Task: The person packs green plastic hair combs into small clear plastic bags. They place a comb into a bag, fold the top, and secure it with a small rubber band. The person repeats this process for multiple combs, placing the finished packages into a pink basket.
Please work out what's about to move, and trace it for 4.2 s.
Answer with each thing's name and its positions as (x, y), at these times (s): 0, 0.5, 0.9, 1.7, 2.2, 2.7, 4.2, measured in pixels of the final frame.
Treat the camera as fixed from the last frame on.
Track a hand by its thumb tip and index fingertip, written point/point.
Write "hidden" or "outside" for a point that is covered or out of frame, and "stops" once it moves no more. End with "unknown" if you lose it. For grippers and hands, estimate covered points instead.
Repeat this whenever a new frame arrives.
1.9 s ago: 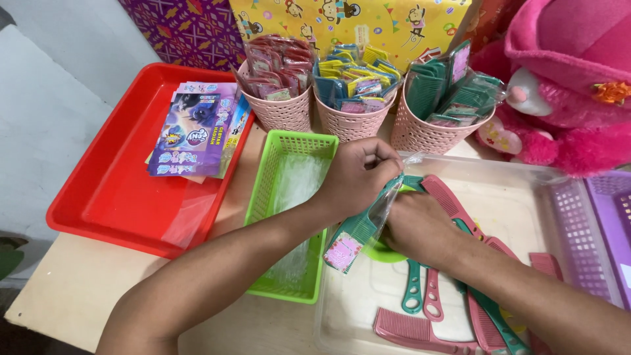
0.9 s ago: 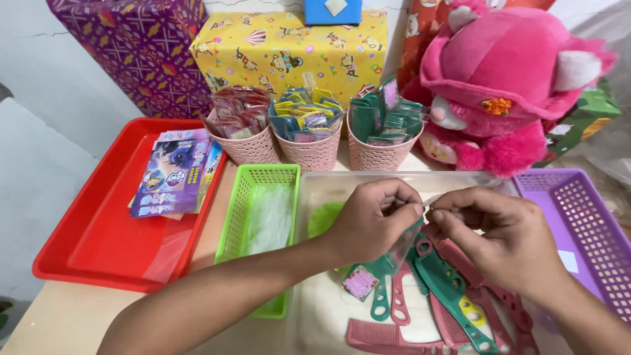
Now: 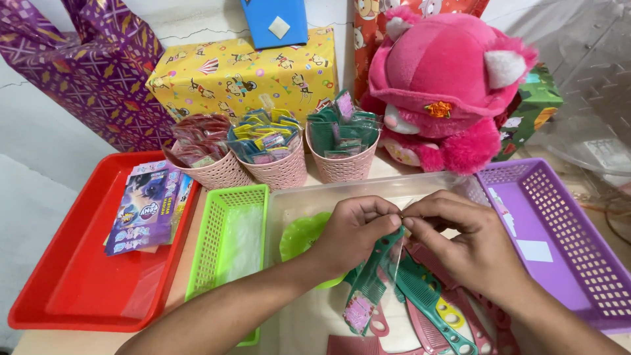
green comb in clear bag with pink label: (376, 276) (376, 277) (376, 276) (363, 272) (372, 276) (385, 272) (380, 266)
right hand: (406, 223)/(399, 219) (402, 225)/(395, 222) (406, 222)/(402, 220) (406, 224)/(405, 221) (416, 222)/(419, 230) (409, 226)/(416, 235) (408, 230)/(409, 226)

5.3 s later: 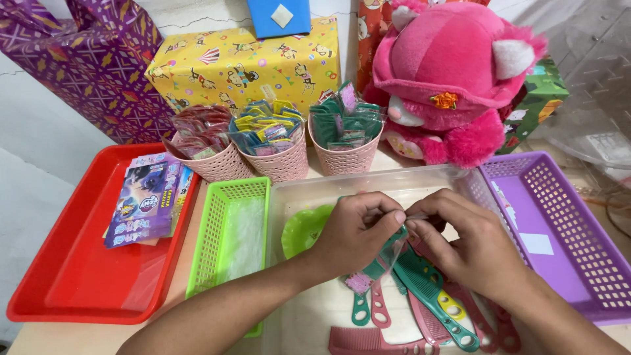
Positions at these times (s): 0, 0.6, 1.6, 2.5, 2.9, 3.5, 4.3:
green comb in clear bag with pink label: (383, 258) (359, 274) (372, 262) (384, 262) stops
left hand: (401, 214)/(403, 226) (404, 216)/(405, 201) (404, 220)/(409, 223) (397, 210)/(395, 220) (397, 209)/(397, 219) (399, 211)/(398, 220) (404, 225)/(403, 227)
right hand: (413, 225)/(410, 219) (416, 228)/(412, 222) (415, 227)/(445, 220) (417, 219)/(414, 217) (417, 221)/(408, 212) (413, 226)/(406, 215) (413, 227)/(422, 246)

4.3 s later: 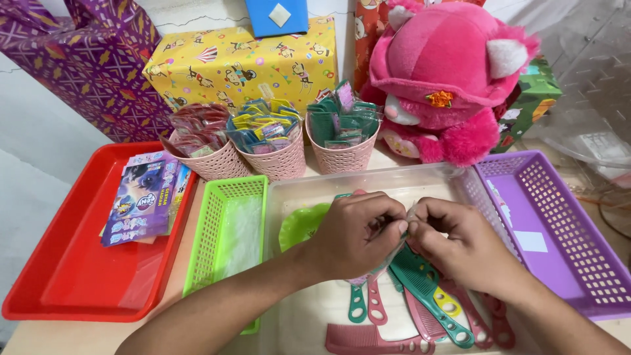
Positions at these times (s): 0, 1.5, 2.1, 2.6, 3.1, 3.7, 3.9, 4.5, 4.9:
green comb in clear bag with pink label: (385, 262) (389, 262) (385, 240) (386, 216) (390, 197) (367, 103) (337, 106) (323, 112) (321, 124)
small gold twist tie: (406, 226) (411, 228) hidden hidden (327, 181) hidden hidden hidden hidden
left hand: (401, 223)/(400, 225) (403, 228)/(405, 231) (409, 231)/(410, 234) (348, 166)/(349, 172) (326, 190)/(320, 167) (329, 136)/(328, 112) (318, 132)/(316, 97) (309, 119)/(305, 94) (313, 132)/(314, 104)
right hand: (410, 225)/(419, 244) (413, 228)/(421, 245) (421, 235)/(420, 246) (389, 246)/(407, 256) (417, 214)/(418, 215) (381, 101)/(379, 95) (343, 109)/(340, 94) (333, 120)/(330, 95) (335, 129)/(325, 112)

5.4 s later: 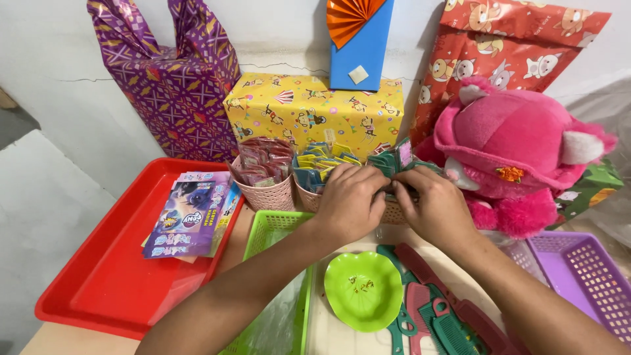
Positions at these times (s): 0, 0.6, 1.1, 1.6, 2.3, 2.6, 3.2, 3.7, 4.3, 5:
empty clear plastic bag: hidden hidden hidden hidden (284, 284) (292, 284) (294, 272) (366, 292) (478, 290) (468, 311)
left hand: (385, 195)/(387, 187) (385, 197)/(386, 189) (367, 207)/(373, 201) (291, 276)/(293, 249) (277, 283)/(283, 281) (281, 276)/(284, 275) (284, 261)/(288, 263) (337, 244)/(332, 248) (443, 290)/(449, 279) (475, 278)/(474, 291)
right hand: (396, 188)/(394, 182) (395, 188)/(394, 181) (374, 203)/(378, 199) (304, 271)/(310, 261) (299, 281)/(309, 277) (299, 281)/(309, 278) (300, 281)/(296, 261) (366, 299)/(358, 283) (494, 293)/(488, 288) (492, 289)/(497, 302)

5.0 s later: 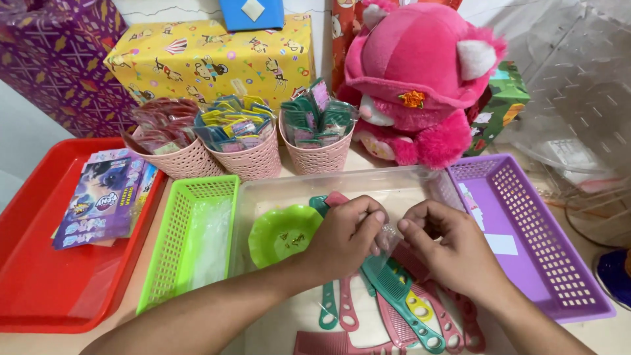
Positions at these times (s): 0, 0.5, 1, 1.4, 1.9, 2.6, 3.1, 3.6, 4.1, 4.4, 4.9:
empty clear plastic bag: (380, 248) (384, 248) (367, 246) (368, 251) (372, 251) (374, 245) (379, 243) (378, 248) (377, 250) (381, 251) (386, 255)
left hand: (382, 215)/(383, 228) (388, 219)/(384, 235) (381, 208)/(378, 219) (383, 217)/(383, 226) (384, 221)/(378, 235) (383, 222)/(377, 230) (384, 227)/(379, 234) (388, 231)/(385, 233) (384, 224)/(387, 232) (387, 228)/(390, 233) (391, 228)/(393, 230)
right hand: (402, 224)/(408, 235) (401, 224)/(407, 239) (407, 218)/(419, 213) (419, 220)/(428, 214) (418, 245)/(415, 236) (400, 230)/(407, 228) (403, 229)/(410, 234) (403, 230)/(409, 235) (479, 204)/(474, 194) (481, 217)/(469, 196) (485, 220)/(466, 210)

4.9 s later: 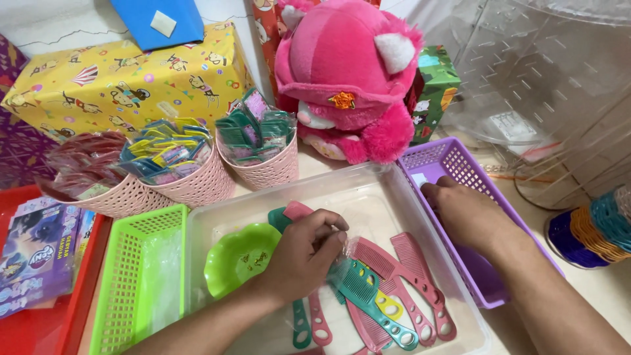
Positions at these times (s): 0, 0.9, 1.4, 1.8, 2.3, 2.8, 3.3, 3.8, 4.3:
empty clear plastic bag: (342, 261) (385, 248) (394, 242) (392, 245) (391, 245) (339, 255) (317, 261) (322, 269) (324, 268)
small pink floral label: hidden hidden (420, 181) (423, 184) (426, 179) (423, 164) (335, 240) stops
left hand: (343, 233)/(347, 234) (392, 211)/(395, 204) (402, 206)/(405, 198) (400, 206)/(401, 199) (397, 205)/(397, 199) (338, 214)/(343, 219) (314, 235)/(320, 233) (325, 248)/(329, 244) (319, 242)/(325, 247)
right hand: (438, 205)/(421, 197) (431, 199)/(431, 188) (434, 199)/(434, 190) (434, 192)/(433, 191) (435, 186)/(436, 181) (442, 169)/(439, 169) (349, 251)/(354, 253) (343, 249)/(351, 244) (342, 246)/(348, 252)

